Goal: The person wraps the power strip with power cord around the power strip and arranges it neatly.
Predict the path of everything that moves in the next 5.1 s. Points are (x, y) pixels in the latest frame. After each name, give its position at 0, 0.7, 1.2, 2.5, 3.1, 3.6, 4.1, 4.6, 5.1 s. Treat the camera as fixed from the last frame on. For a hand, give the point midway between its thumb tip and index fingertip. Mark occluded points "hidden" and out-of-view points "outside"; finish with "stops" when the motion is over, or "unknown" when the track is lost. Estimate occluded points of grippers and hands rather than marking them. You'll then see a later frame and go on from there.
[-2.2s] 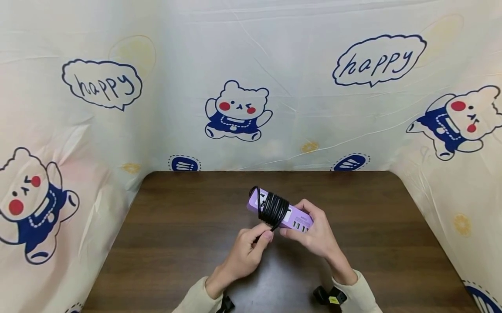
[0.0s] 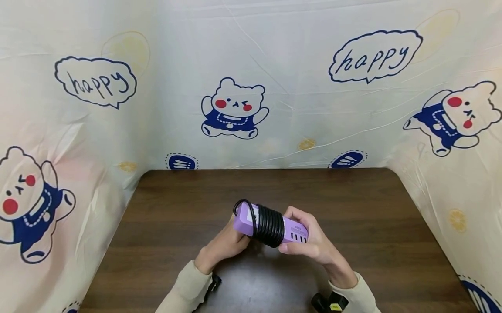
purple power strip with black cord: (271, 226) (260, 238) (256, 241) (261, 211) (263, 210) (263, 217) (263, 223) (264, 226) (263, 229)
left hand: (248, 226) (250, 212) (251, 208) (259, 218) (262, 227) (263, 238) (269, 245) (270, 248) (270, 254)
right hand: (274, 240) (266, 248) (263, 250) (263, 223) (265, 222) (266, 227) (267, 229) stops

